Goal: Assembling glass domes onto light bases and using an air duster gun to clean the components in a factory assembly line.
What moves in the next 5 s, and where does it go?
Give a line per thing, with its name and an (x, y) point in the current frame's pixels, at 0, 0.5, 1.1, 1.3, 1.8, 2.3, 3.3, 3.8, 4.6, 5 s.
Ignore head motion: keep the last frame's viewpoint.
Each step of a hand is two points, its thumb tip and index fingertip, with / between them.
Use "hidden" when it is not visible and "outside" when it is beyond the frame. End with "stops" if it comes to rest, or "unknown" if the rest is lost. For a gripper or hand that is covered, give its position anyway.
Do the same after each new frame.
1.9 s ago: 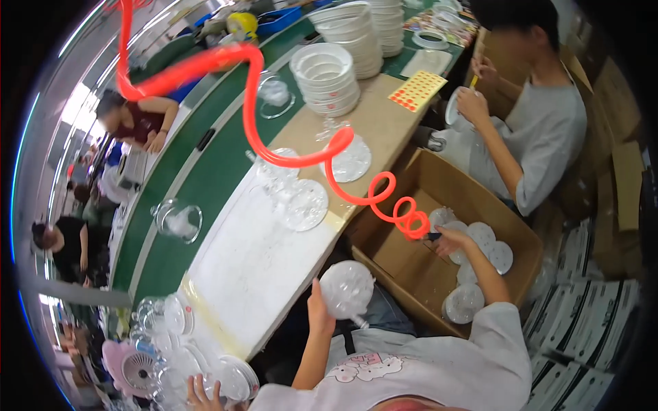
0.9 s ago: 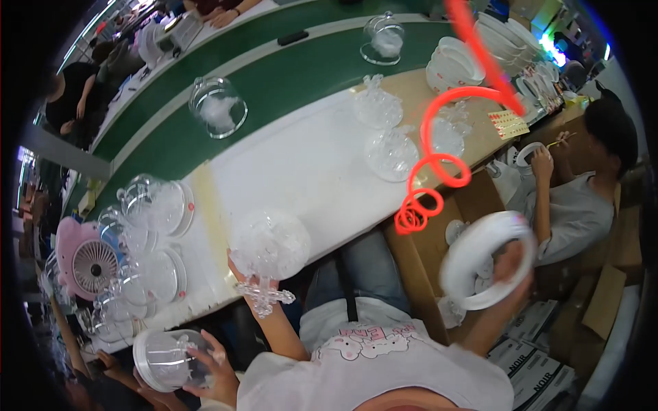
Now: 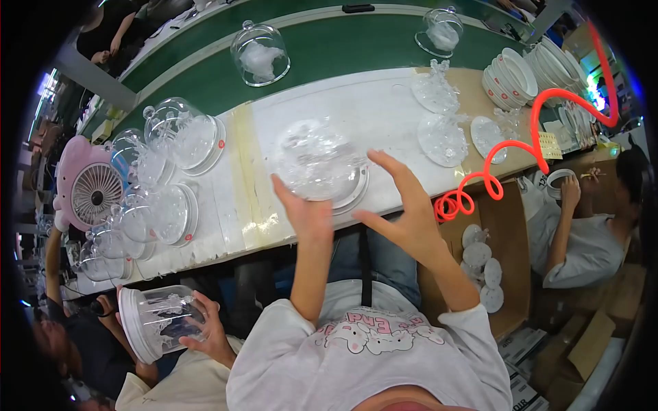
clear cross ornament on disc: (317, 159) (344, 128) (296, 157) (315, 165) (305, 163) (305, 168) (308, 152) (282, 145) stops
white ring light base: (337, 185) (329, 176) (305, 185) (305, 185) (302, 175) (304, 176) (313, 158) (287, 153) stops
white ring light base: (517, 74) (517, 74) (517, 74) (517, 74) (517, 74) (517, 74) (519, 73) (532, 56) (359, 181) (361, 163)
left hand: (280, 172)/(296, 151) (353, 210)/(337, 185) (265, 156)/(271, 140) (265, 133)/(289, 121) (335, 204)/(273, 174) (325, 208)/(272, 165) (318, 197)/(271, 146) (280, 194)/(243, 172) (369, 218)/(362, 186) (378, 202)/(383, 181)
right hand: (366, 201)/(379, 156) (364, 131)/(370, 112) (306, 170)/(305, 135) (313, 140)/(296, 106) (307, 142)/(308, 125) (307, 148)/(311, 132) (534, 89)/(537, 85) (544, 77)/(547, 76) (448, 160)/(449, 143) (452, 122)/(450, 104)

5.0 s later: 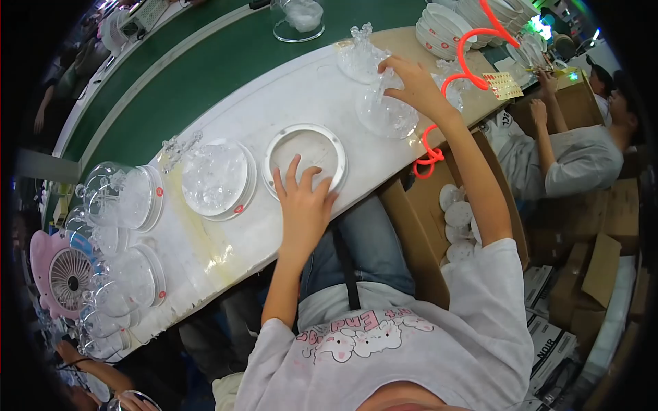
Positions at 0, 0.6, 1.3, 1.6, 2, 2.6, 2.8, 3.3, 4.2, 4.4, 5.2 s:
clear cross ornament on disc: (387, 107) (386, 121) (312, 144) (316, 140) (314, 147) (313, 146) (312, 146) (313, 148) (315, 143) (308, 145) (186, 203)
white ring light base: (305, 163) (313, 152) (315, 156) (313, 157) (317, 158) (316, 156) (315, 157) (316, 158) (319, 153) (312, 153) (196, 203)
left hand: (333, 201)/(331, 178) (320, 198)/(325, 174) (331, 190)/(266, 141) (327, 191)/(270, 142) (328, 192)/(275, 144) (329, 191)/(274, 144) (328, 191)/(274, 145) (330, 190)/(274, 144) (332, 189)/(278, 143) (330, 187)/(277, 143) (213, 244)/(158, 233)
right hand: (393, 89)/(386, 70) (394, 98)/(391, 86) (311, 110)/(313, 97) (318, 105)/(319, 95) (314, 114)/(317, 103) (308, 119)/(306, 104) (310, 117)/(311, 103) (318, 113)/(323, 101) (316, 113)/(317, 101) (317, 111)/(319, 98) (463, 43)/(469, 34)

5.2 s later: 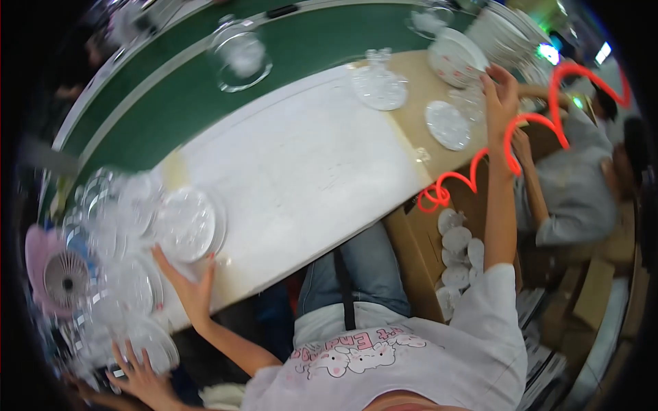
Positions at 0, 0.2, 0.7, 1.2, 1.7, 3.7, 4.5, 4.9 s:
clear cross ornament on disc: (378, 85) (378, 85) (378, 85) (378, 85) (375, 92) (287, 184) stops
white ring light base: (461, 52) (463, 50) (470, 11) (289, 176) (293, 180) (297, 193) stops
left hand: (211, 263)/(155, 248) (231, 256)/(164, 256) (239, 269)/(170, 280) (313, 215)/(270, 173) (318, 215)/(262, 171) (318, 220)/(244, 182) unknown
right hand: (479, 75)/(486, 65) (481, 60)/(488, 52) (479, 34)/(477, 30) (344, 184)/(339, 172) (376, 79)/(386, 76) (290, 151)/(279, 138) stops

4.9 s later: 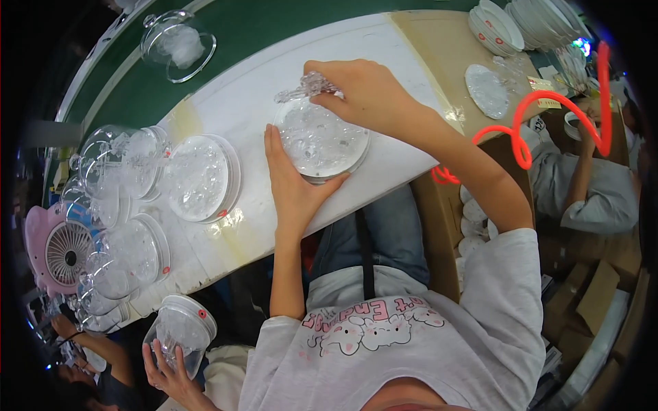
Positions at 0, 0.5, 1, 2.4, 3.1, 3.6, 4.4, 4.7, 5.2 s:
clear cross ornament on disc: (322, 132) (291, 121) (297, 117) stops
clear cross ornament on disc: (489, 90) (489, 90) (489, 90) (479, 76) (413, 101) (413, 104) (408, 100) (411, 102) (386, 58)
white ring light base: (325, 142) (297, 131) (302, 127) stops
white ring light base: (499, 26) (497, 24) (502, 23) (405, 110) (410, 116) (410, 115) (411, 113) (416, 115) (387, 71)
left hand: (343, 173)/(276, 127) (319, 162)/(252, 131) unknown
right hand: (318, 98)/(315, 79) (475, 14)/(485, 13) (489, 23)/(492, 21) (498, 65)/(501, 56) (414, 68)/(418, 53) (414, 70)/(416, 54) (415, 73)/(422, 62) (439, 93)/(448, 48) (406, 104)/(414, 58)

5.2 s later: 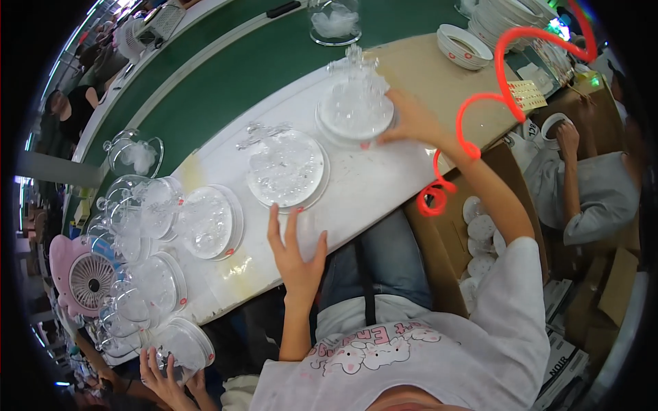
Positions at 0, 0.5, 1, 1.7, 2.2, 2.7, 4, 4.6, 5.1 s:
blue air duster gun: hidden hidden (440, 204) (407, 203) (398, 203) (439, 198) (484, 348) (490, 336) (461, 272)
clear cross ornament on disc: (355, 101) (275, 101) (269, 93) stops
clear cross ornament on disc: (468, 295) (468, 295) (468, 295) (468, 295) (468, 295) (468, 295) (458, 296) (466, 293) (448, 213)
white ring light base: (356, 114) (279, 111) (275, 105) stops
left hand: (323, 234)/(295, 207) (300, 223)/(259, 204) (383, 236)/(342, 194) (479, 242)/(483, 224) (420, 284)/(433, 272) (408, 326)/(420, 329) (461, 288)/(448, 289) (474, 282)/(469, 281) (448, 215)/(446, 204)
right hand: (381, 141)/(385, 93) (313, 123)/(301, 81) (476, 288)/(456, 285) (509, 232)/(501, 223) (414, 203)/(413, 210) (460, 205)/(456, 194) (470, 360)/(472, 347) (477, 347)/(480, 333) (463, 288)/(465, 276)

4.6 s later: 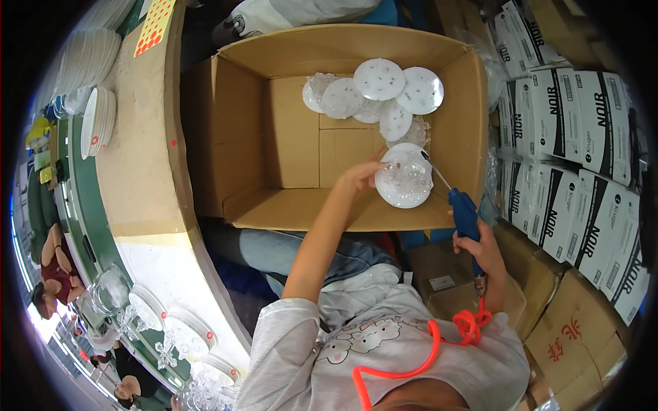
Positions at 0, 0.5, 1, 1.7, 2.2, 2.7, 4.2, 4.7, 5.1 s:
blue air duster gun: (465, 214) (362, 182) (344, 180) (329, 189) (360, 168) (343, 198) (378, 173) (382, 171) (373, 199)
clear cross ornament on disc: (403, 176) (301, 136) (286, 140) (285, 153) (292, 146) (289, 148) (204, 201) (173, 257) (179, 249)
left hand: (393, 161)/(397, 153) (304, 136)/(295, 126) (289, 143)/(278, 135) (292, 153)/(283, 146) (293, 152)/(290, 142) (292, 150)/(286, 145) (185, 227)/(180, 207) (153, 291)/(153, 274) (170, 270)/(147, 263)
right hand: (460, 240)/(453, 214) (374, 203)/(367, 183) (352, 194)/(351, 183) (343, 205)/(338, 192) (365, 186)/(364, 178) (355, 216)/(348, 199) (380, 194)/(374, 177) (382, 192)/(375, 174) (383, 226)/(360, 200)

